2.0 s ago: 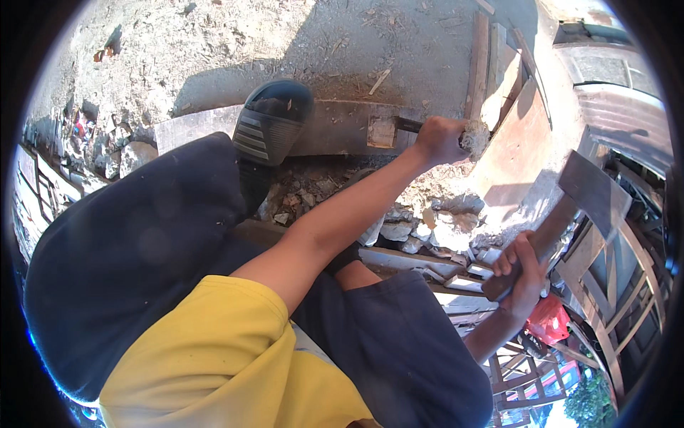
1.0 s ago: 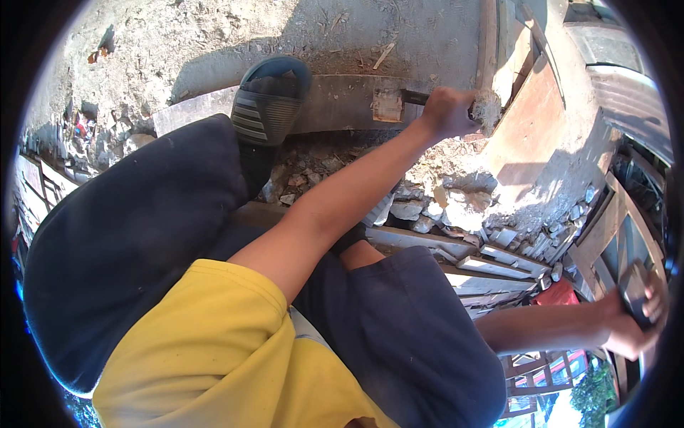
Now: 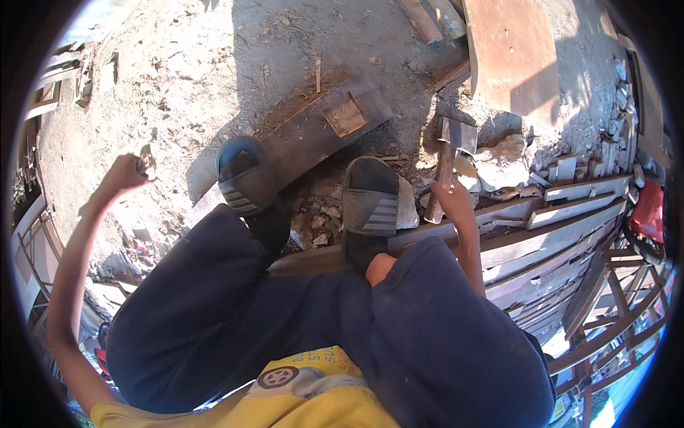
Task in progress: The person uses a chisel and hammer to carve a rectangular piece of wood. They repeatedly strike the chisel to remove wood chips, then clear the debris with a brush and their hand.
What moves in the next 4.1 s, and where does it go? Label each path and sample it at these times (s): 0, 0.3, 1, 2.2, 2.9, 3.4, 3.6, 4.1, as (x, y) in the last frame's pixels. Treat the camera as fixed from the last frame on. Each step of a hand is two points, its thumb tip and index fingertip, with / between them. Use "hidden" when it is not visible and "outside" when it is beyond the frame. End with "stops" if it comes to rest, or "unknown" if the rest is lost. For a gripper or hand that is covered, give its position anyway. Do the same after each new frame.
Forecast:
chisel with frayed wooden handle: (144, 164) (169, 214) hidden (313, 183) (128, 267) (225, 120) (240, 91) (252, 96)
axe-shaped hammer with wooden handle: (447, 163) (449, 149) stops
dark wooden plank with square notch: (294, 148) (285, 151) (244, 113) (297, 90) (289, 100) (300, 125) (299, 126) (293, 118)
left hand: (152, 181)/(135, 181) (190, 217)/(173, 228) (209, 231)/(203, 242) (325, 204)/(317, 204) (157, 275)/(155, 268) (222, 131)/(220, 112) (259, 91)/(261, 80) (263, 114)/(263, 93)
right hand: (437, 185)/(446, 184) (368, 144)/(378, 150) (304, 44)/(290, 52) (260, 58)/(286, 26) (287, 126)/(267, 76) (308, 151)/(277, 104) (343, 155)/(330, 93) (339, 142)/(311, 89)

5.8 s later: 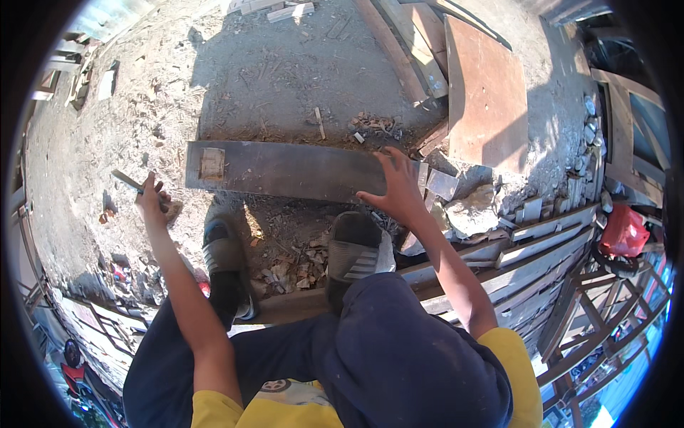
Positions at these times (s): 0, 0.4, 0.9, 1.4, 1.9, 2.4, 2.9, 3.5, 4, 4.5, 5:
chisel with frayed wooden handle: (146, 190) (174, 174) (185, 182) (193, 191) (293, 185) (290, 183) (290, 168) (293, 179) (285, 175) (294, 171) (286, 179)
axe-shaped hammer with wooden handle: (433, 198) (427, 204) (450, 204) (460, 230) (456, 214) (450, 211) (454, 213) (412, 201) (543, 174) (479, 232) (378, 201)
left hand: (158, 170)/(163, 182) (186, 176)/(184, 164) (200, 169)/(199, 187) (187, 171)/(202, 185) (272, 166)/(278, 172) (271, 163)/(280, 166) (269, 156)/(280, 165) (282, 166)/(285, 174) (284, 163)/(283, 170) (288, 164)/(285, 165) (283, 164)/(281, 172)
right hand: (372, 198)/(386, 162) (400, 236)/(426, 227) (445, 212)/(443, 214) (452, 235)/(451, 237) (454, 216)/(450, 221) (447, 213)/(441, 220) (448, 213)/(445, 220) (402, 203)/(395, 212) (524, 198)/(521, 203) (444, 251)/(432, 246) (357, 201)/(358, 210)

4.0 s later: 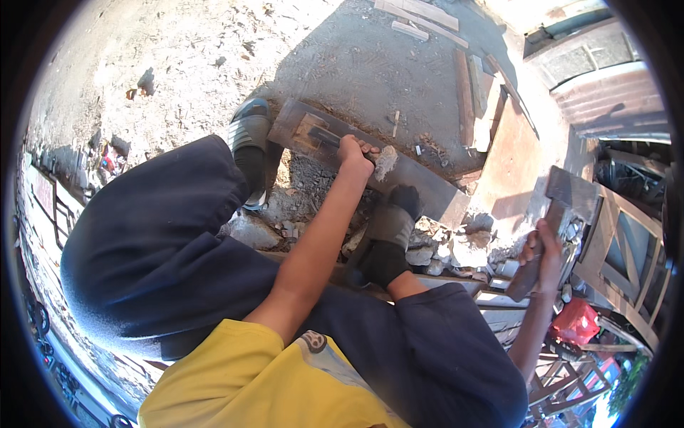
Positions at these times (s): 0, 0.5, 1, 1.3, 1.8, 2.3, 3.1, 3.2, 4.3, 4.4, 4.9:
axe-shaped hammer with wooden handle: (553, 220) (517, 236) (437, 198) (449, 203) (426, 206) (426, 198) (425, 195) (410, 195) (450, 203) (417, 198) (407, 198)
left hand: (358, 137)/(357, 142) (362, 140)/(361, 139) (357, 138)/(355, 142) (352, 140)/(352, 145) (352, 140)/(350, 145) (354, 135)/(350, 143) (349, 131)/(349, 141) (348, 127)/(350, 138) (364, 132)/(358, 144) (366, 134)/(360, 144) (357, 134)/(351, 145)
right hand: (544, 225)/(539, 229) (511, 228)/(499, 226) (430, 189)/(424, 197) (443, 193)/(430, 200) (414, 198)/(406, 206) (412, 192)/(408, 196) (397, 195)/(400, 197) (387, 197)/(390, 198) (415, 195)/(415, 199) (393, 199)/(394, 202) (385, 198)/(387, 200)

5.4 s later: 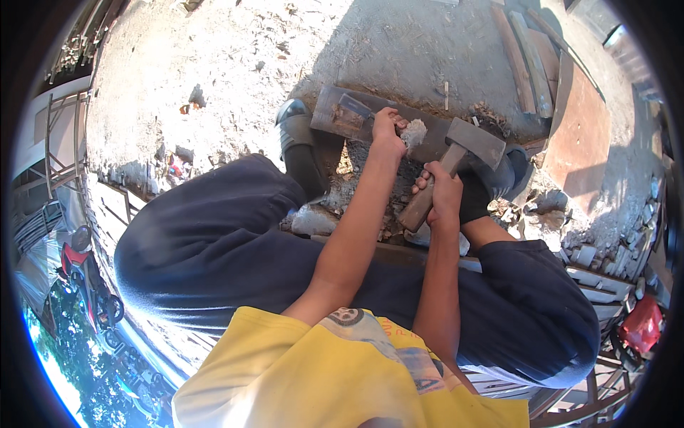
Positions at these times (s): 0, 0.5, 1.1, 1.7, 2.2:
chisel with frayed wooden handle: (383, 121) (390, 133) (395, 131) (391, 133) (387, 130)
axe-shaped hammer with wooden handle: (451, 163) (444, 171) (501, 175) (449, 174) (431, 176)
left hand: (393, 107)/(386, 118) (401, 120)/(395, 131) stops
right hand: (427, 166)/(428, 167) (424, 174)/(428, 176) (476, 171)/(478, 174) (426, 178)/(429, 182) (413, 184)/(414, 191)

